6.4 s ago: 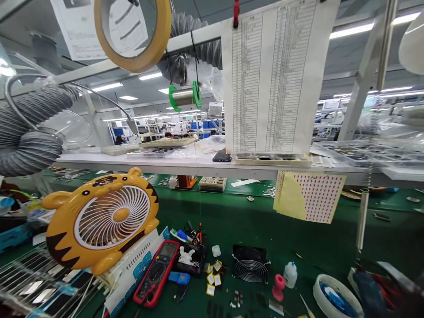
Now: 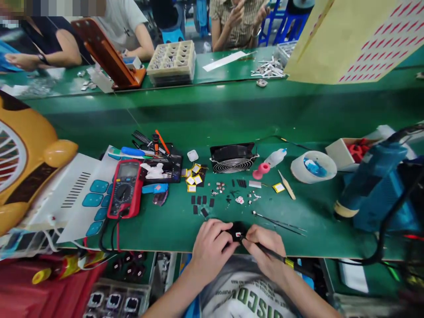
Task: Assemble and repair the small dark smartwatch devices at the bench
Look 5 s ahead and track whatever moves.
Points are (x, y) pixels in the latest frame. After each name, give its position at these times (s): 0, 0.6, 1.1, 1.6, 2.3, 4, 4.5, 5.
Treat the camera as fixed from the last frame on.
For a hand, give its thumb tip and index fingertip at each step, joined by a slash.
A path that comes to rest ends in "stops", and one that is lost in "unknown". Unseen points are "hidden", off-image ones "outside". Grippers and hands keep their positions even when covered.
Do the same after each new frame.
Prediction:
dark purple smartwatch body: (160, 197) (160, 197) (160, 197) (160, 197) (160, 197) (160, 197) (160, 197) (155, 207)
black tweezers with yellow label: (278, 257) (281, 257) (281, 257) (281, 258) (282, 258) hidden (277, 243) hidden

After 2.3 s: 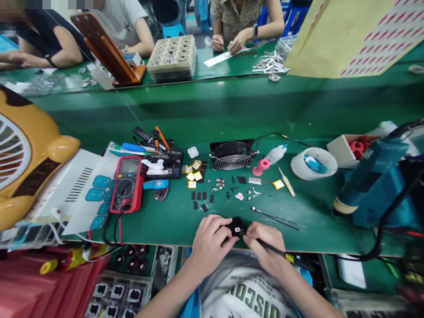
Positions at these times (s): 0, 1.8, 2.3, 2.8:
dark purple smartwatch body: (161, 193) (161, 193) (161, 193) (156, 202)
black tweezers with yellow label: (279, 253) hidden (275, 238) hidden

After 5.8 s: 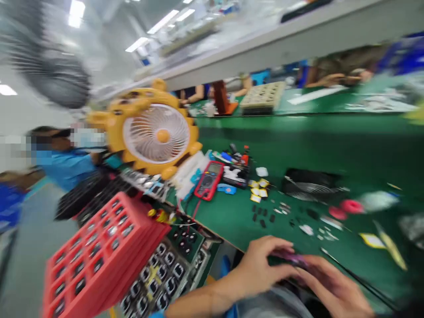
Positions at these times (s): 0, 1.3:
dark purple smartwatch body: (289, 259) (305, 254)
thin black screwdriver: (354, 276) (406, 309)
left hand: (300, 275)/(295, 251) (286, 245)/(296, 254)
right hand: (291, 261)/(285, 263) (357, 275)/(345, 281)

